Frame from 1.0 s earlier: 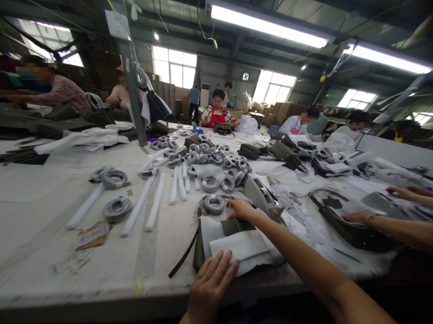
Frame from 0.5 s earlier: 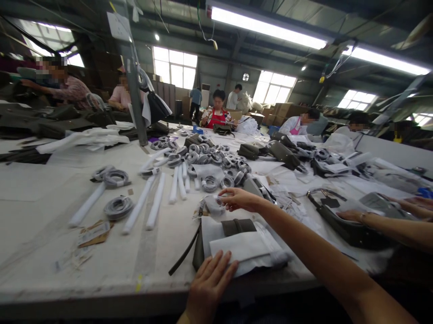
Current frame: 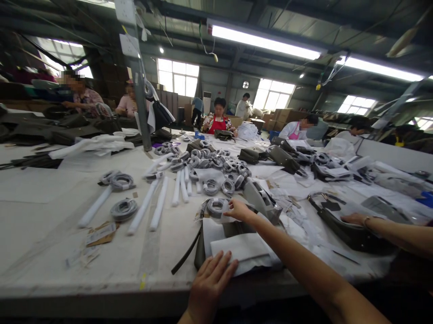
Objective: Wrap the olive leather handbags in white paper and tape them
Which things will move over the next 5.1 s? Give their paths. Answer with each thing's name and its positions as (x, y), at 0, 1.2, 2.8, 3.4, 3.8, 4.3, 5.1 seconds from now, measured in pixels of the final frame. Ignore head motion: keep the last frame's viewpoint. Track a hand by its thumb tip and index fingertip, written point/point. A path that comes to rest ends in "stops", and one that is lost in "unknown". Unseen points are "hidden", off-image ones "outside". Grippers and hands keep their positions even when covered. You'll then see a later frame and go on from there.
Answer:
small tag in clear plastic: (226, 209) (223, 218) hidden hidden hidden hidden (242, 319)
right hand: (224, 216)/(227, 206) (222, 223)/(222, 222) (216, 228)/(219, 233) (235, 277)/(225, 245) (238, 273)/(225, 246) (259, 304)/(244, 295) (248, 323)/(232, 322)

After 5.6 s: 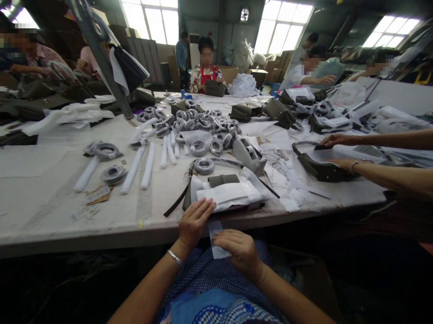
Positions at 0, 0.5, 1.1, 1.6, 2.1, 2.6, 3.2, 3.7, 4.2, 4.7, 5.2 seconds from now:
small tag in clear plastic: (218, 240) (213, 204) (207, 195) (204, 198) stops
strip of clear tape: hidden hidden hidden (253, 150) (255, 150) (267, 174) (256, 188) (209, 200) (210, 200) (208, 197) (210, 191)
left hand: (207, 214)/(215, 204) (204, 214)/(211, 208) (201, 211)/(209, 199) (201, 211)/(209, 197) (200, 212)/(208, 197) (202, 212)/(209, 200) (201, 212)/(208, 200) (200, 212)/(207, 199) (202, 213)/(213, 202) stops
right hand: (227, 245)/(213, 245) (214, 197)/(210, 200) (207, 193)/(209, 191) (254, 146)/(255, 148) (258, 142)/(258, 148) (268, 170)/(269, 176) (260, 188)/(260, 188) (211, 200)/(215, 197) (208, 197)/(209, 195) (205, 189)/(205, 187) (204, 180)/(202, 176)

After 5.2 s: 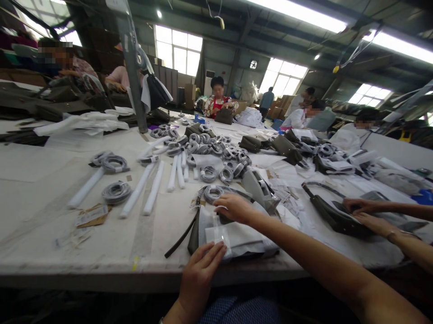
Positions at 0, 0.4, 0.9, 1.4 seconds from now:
left hand: (213, 259)/(225, 246) (214, 261)/(226, 248) (208, 266)/(222, 254) (200, 225)/(192, 213)
right hand: (215, 213)/(213, 208) (213, 232)/(213, 219) (240, 210)/(238, 201) (265, 220)/(268, 209)

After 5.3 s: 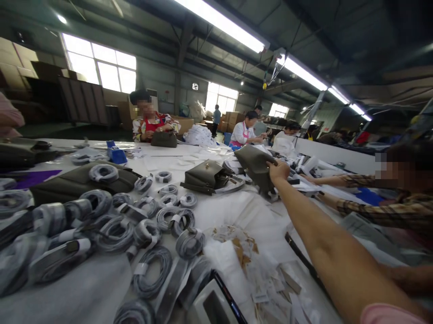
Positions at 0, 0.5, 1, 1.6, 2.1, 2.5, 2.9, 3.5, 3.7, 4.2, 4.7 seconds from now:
olive handbag with gold clasp: (258, 168) (298, 94) (301, 251) hidden hidden hidden hidden hidden hidden hidden hidden
right hand: (267, 163)/(268, 165) (366, 73)/(372, 80) unknown

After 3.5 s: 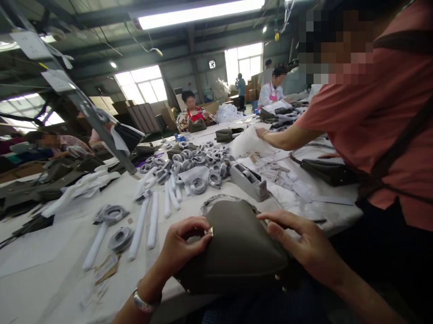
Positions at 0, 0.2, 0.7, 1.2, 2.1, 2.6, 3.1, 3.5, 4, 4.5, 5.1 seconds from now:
olive handbag with gold clasp: (231, 248) (239, 265) (228, 298) (241, 317) (242, 315) (243, 314) (244, 315) stops
left hand: (210, 236)/(209, 233) (216, 255)/(216, 255) (213, 294)/(216, 290) outside/(229, 321) outside outside outside outside outside outside outside
right hand: (265, 226)/(258, 215) (242, 236)/(231, 221) (223, 292)/(216, 278) (233, 275)/(224, 269) (232, 277)/(226, 269) stops

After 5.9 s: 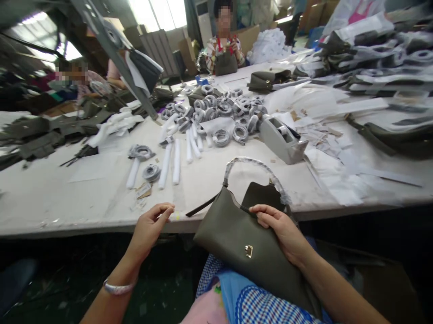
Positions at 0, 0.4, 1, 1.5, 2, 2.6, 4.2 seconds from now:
olive handbag with gold clasp: (249, 245) (248, 243) (250, 241) (249, 235) (231, 177) stops
white wrapping paper sheet: (218, 127) (218, 127) (218, 127) (218, 127) (218, 127) (218, 127) (208, 106)
left hand: (172, 210)/(173, 214) (157, 215)/(155, 218) (181, 217)/(184, 212) (205, 222)/(215, 217) (202, 198)/(199, 181) (216, 194)/(228, 185) unknown
right hand: (255, 214)/(251, 210) (255, 214)/(252, 210) (271, 226)/(270, 211) (251, 216)/(260, 220) (257, 188)/(251, 168) (261, 193)/(242, 185) (220, 100)/(222, 100)

